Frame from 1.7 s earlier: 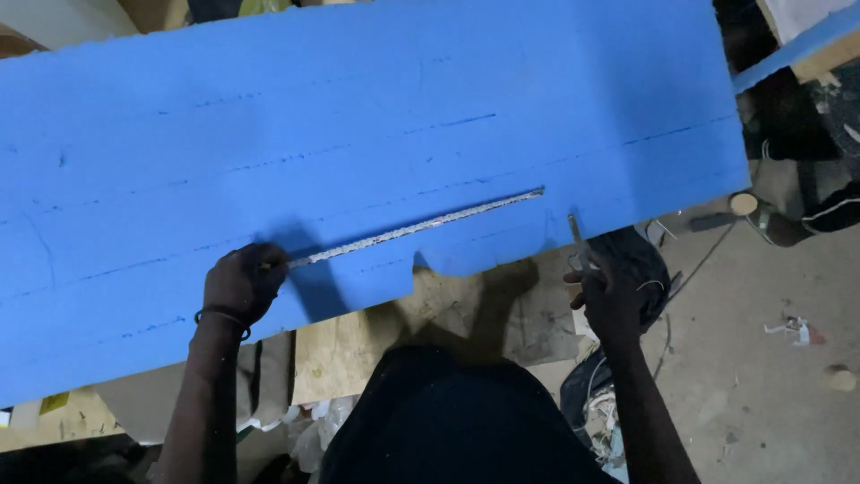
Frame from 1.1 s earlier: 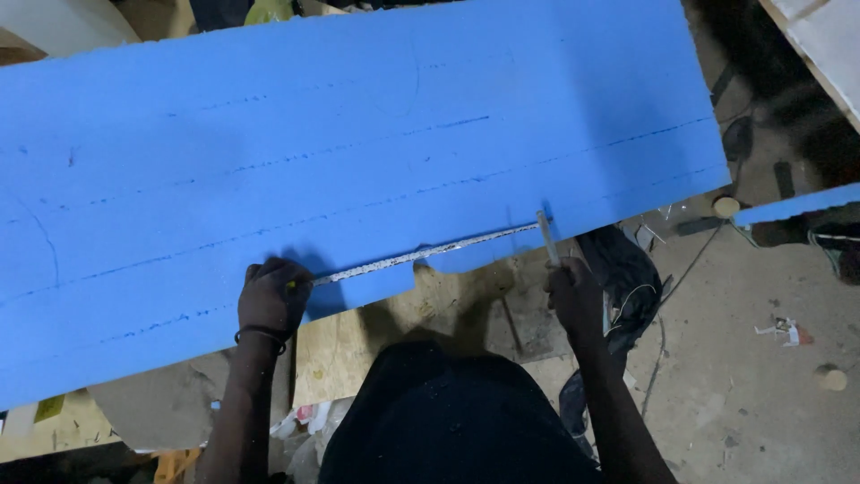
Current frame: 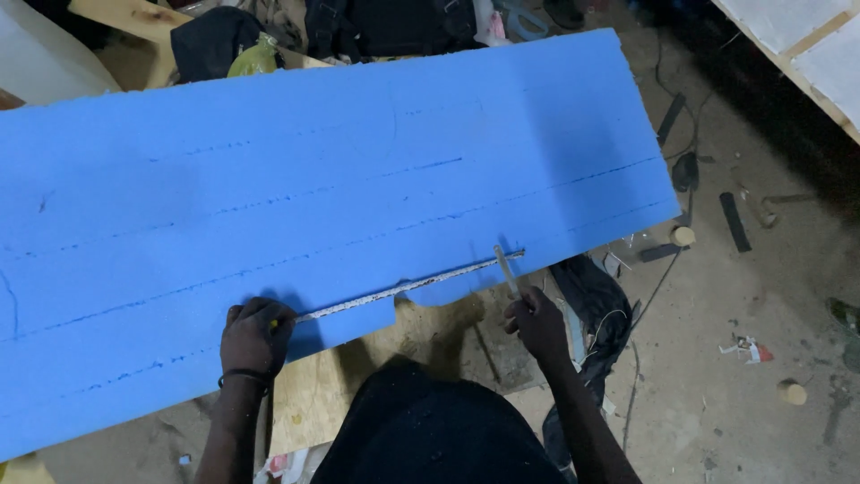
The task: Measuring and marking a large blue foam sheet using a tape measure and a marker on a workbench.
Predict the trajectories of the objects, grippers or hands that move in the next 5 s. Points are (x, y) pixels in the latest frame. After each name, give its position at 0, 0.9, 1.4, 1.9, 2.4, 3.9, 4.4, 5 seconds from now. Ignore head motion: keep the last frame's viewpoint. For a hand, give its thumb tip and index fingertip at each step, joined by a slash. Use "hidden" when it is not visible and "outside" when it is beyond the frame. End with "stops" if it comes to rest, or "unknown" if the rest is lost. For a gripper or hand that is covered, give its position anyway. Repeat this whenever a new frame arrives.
right hand: (515, 304)/(515, 292) (511, 308)/(507, 301) stops

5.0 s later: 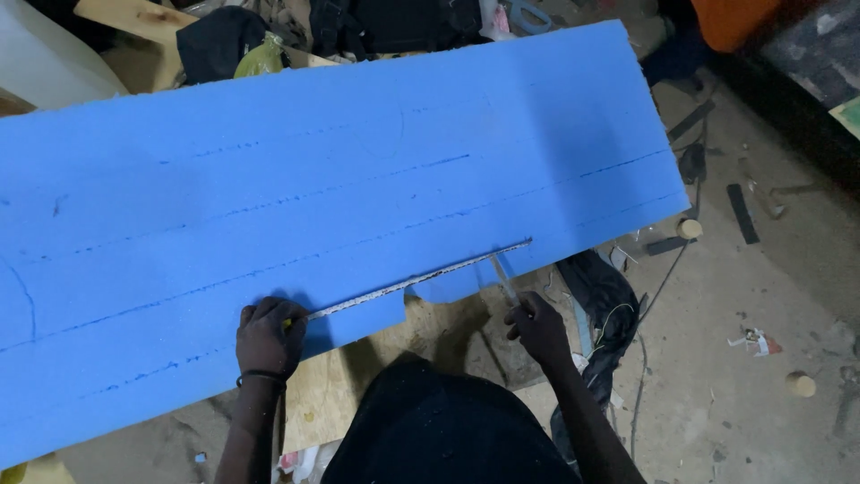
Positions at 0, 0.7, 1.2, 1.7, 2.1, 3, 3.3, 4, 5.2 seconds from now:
tape measure with extended tape: (406, 282) (407, 283) (408, 283) (405, 282) (406, 283) (409, 282) (409, 278) (420, 275) (416, 267)
thin metal hacksaw blade: (513, 296) (513, 296) (514, 297) (514, 297) (514, 297) (513, 296) (510, 297) (385, 353) (358, 362)
right hand: (512, 307)/(511, 299) (511, 310)/(508, 301) (511, 309)/(508, 302) (512, 308)/(510, 301) (512, 307)/(513, 297) (511, 308)/(509, 299) (512, 310)/(512, 296) (386, 377)/(357, 337) (360, 381)/(341, 344)

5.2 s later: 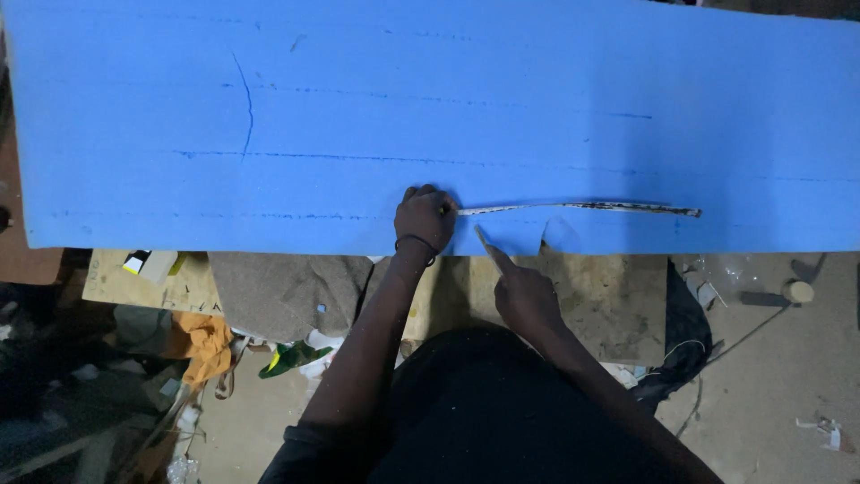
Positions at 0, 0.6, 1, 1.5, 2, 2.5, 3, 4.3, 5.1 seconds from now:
tape measure with extended tape: (567, 204) (570, 202) (562, 206) (568, 209) (566, 213) (563, 204) (573, 200) (427, 205) (343, 213)
thin metal hacksaw blade: (504, 266) (501, 268) (503, 271) (513, 266) (517, 269) (493, 268) (496, 264) (491, 306) (423, 307)
left hand: (452, 211)/(452, 211) (450, 211)/(452, 210) (452, 210)/(454, 210) (455, 214)/(456, 212) (451, 220)/(452, 216) (455, 215)/(454, 213) (454, 210)/(458, 212) (303, 208)/(307, 200) (219, 210)/(219, 200)
right hand: (503, 282)/(490, 246) (497, 284)/(485, 244) (499, 284)/(488, 246) (505, 280)/(498, 245) (510, 284)/(497, 243) (491, 283)/(485, 247) (489, 274)/(485, 236) (484, 314)/(479, 290) (411, 301)/(407, 263)

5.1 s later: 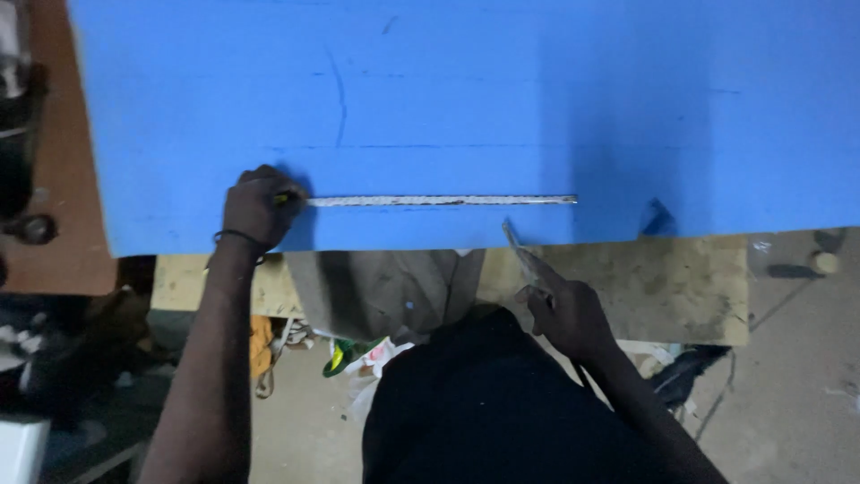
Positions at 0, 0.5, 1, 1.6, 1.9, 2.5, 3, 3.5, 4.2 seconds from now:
tape measure with extended tape: (427, 200) (434, 194) (433, 190) (427, 190) (431, 158) (423, 155) (470, 31) outside (648, 27)
thin metal hacksaw blade: (544, 293) (404, 281) (397, 288) (401, 290) (394, 282) (503, 280) (602, 312) (630, 280) (660, 256)
left hand: (303, 204)/(301, 193) (310, 200)/(308, 189) (309, 193)/(313, 186) (306, 191)/(320, 188) (313, 182)/(315, 184) (311, 188)/(310, 184) (351, 46)/(357, 50) outside (545, 18)/(546, 22)
right hand: (532, 287)/(520, 249) (362, 246)/(347, 212) (365, 255)/(347, 216) (366, 258)/(353, 219) (362, 248)/(350, 208) (476, 249)/(471, 210) (603, 310)/(593, 318) (635, 280)/(621, 283) (665, 255)/(648, 259)

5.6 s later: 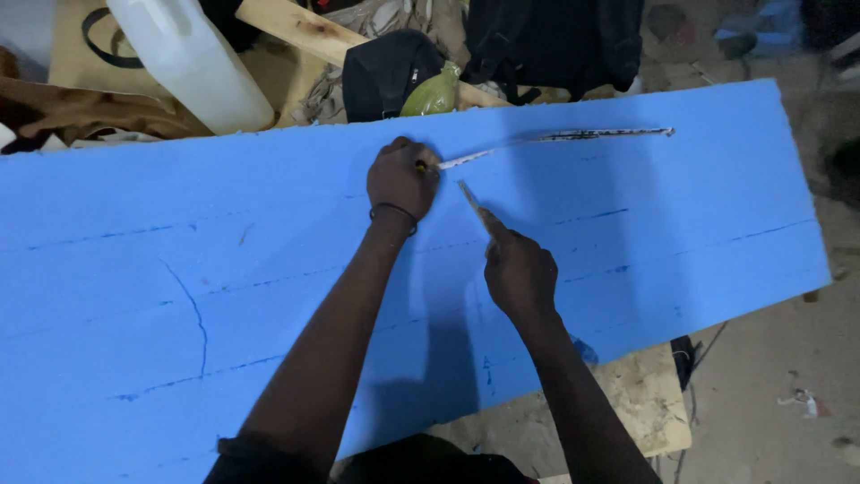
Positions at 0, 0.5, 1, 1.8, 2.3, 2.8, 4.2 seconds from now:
tape measure with extended tape: (543, 138) (425, 139) (397, 184) (405, 173) (411, 184) (418, 201) (408, 177)
thin metal hacksaw blade: (499, 245) (499, 245) (536, 374) (531, 358) (511, 333) (509, 333) (508, 323)
left hand: (434, 171)/(429, 162) (301, 193)/(300, 188) (261, 203)/(268, 197) (244, 187)/(253, 191) unknown
right hand: (499, 252)/(484, 213) (501, 248)/(487, 213) (533, 374)/(532, 334) (526, 363)/(519, 346) (516, 342)/(512, 318) (512, 341)/(506, 323) (509, 332)/(506, 318)

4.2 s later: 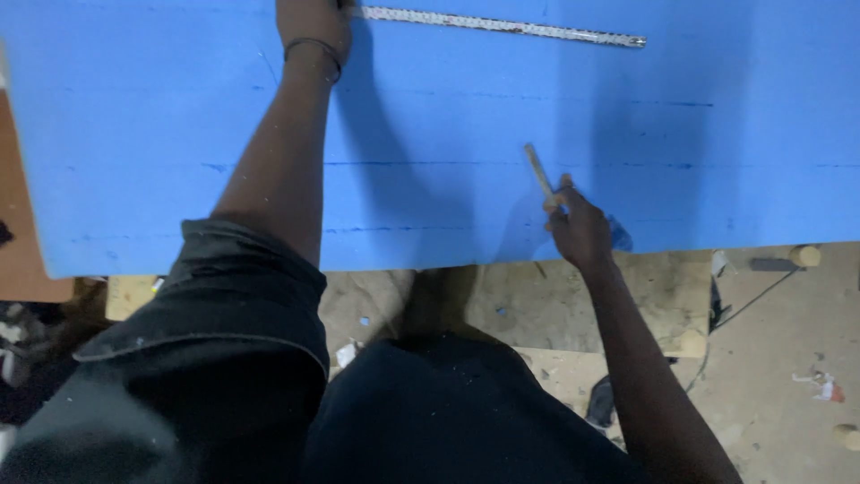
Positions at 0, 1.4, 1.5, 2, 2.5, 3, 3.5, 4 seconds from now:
tape measure with extended tape: (489, 26) (469, 26) (465, 26) (409, 26) (375, 29) (389, 24) (386, 17) (387, 16)
thin metal hacksaw blade: (554, 204) (491, 233) (490, 232) (483, 236) (474, 237) (407, 214) (318, 147) (303, 134)
left hand: (340, 15)/(357, 25) (342, 32)/(343, 26) (337, 32)/(339, 27) (290, 17)/(296, 13) (253, 22)/(260, 19) (265, 27)/(269, 17) (267, 20)/(272, 12) (272, 18)/(275, 4)
right hand: (554, 211)/(552, 201) (489, 228)/(486, 215) (487, 230)/(484, 216) (478, 233)/(475, 222) (471, 235)/(467, 224) (394, 189)/(400, 161) (298, 103)/(293, 60) (282, 86)/(280, 50)

